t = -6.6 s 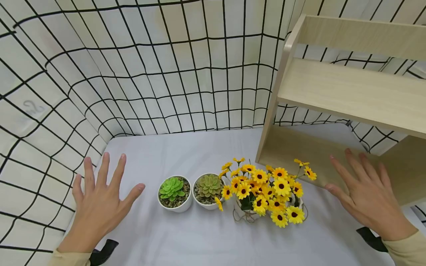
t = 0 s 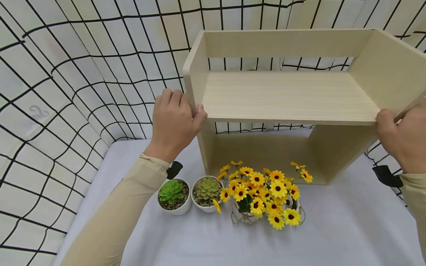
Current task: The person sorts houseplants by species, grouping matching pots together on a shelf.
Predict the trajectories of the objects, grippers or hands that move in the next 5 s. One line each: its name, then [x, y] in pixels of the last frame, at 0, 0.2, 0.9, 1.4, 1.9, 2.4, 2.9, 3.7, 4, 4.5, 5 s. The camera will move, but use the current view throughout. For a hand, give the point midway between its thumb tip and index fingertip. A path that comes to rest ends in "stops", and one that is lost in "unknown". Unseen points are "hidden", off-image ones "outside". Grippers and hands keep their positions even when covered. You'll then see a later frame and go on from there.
light wooden shelf: [289, 109] [277, 109] [238, 107] [225, 107] [226, 106] [232, 106] stops
left hand: [183, 107] [174, 108] [134, 114] [122, 115] [125, 115] [132, 115] stops

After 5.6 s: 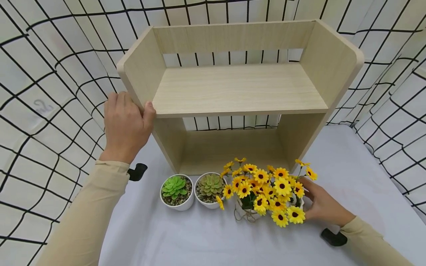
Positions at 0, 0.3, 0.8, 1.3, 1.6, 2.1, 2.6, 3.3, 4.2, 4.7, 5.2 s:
yellow sunflowers in white pot: [286, 198] [286, 198] [286, 196] [292, 191] [296, 184] [296, 173] [294, 164] [287, 155] [276, 101] [255, 73] [232, 66]
right hand: [281, 196] [283, 195] [282, 195] [290, 190] [295, 185] [296, 177] [294, 167] [287, 153] [279, 107] [258, 85] [235, 77]

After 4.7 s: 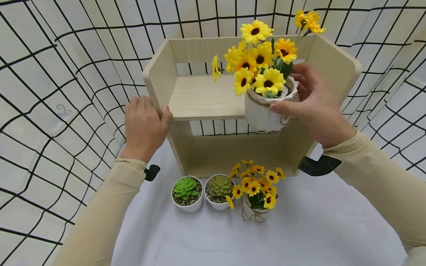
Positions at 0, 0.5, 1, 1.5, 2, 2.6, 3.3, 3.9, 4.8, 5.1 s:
yellow sunflowers in white pot: [268, 78] [247, 72] [220, 71] [204, 71] [195, 68] [193, 64] stops
right hand: [268, 89] [246, 83] [221, 82] [206, 81] [196, 78] [195, 72] [203, 71] [230, 76] [262, 139] [267, 153]

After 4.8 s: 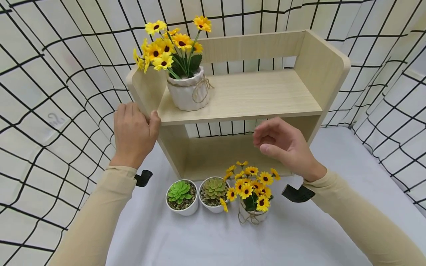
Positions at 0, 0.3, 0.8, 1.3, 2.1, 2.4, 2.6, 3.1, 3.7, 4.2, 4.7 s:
right hand: [250, 140] [257, 154] [267, 172] [272, 188] [262, 198] [258, 200] [256, 200] [257, 198] [253, 199] stops

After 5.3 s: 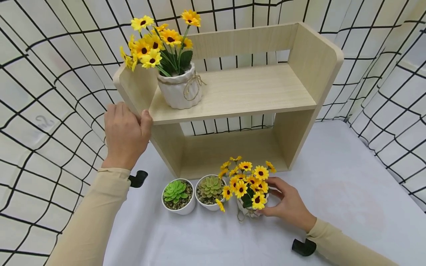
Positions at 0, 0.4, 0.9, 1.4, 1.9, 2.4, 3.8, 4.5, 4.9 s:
yellow sunflowers in white pot: [248, 190] [251, 185] [255, 173] [260, 161] [265, 145] [266, 121] [243, 61] [237, 57] [240, 55]
right hand: [250, 195] [252, 191] [258, 178] [265, 165] [270, 149] [273, 128] [247, 67] [236, 63] [239, 61]

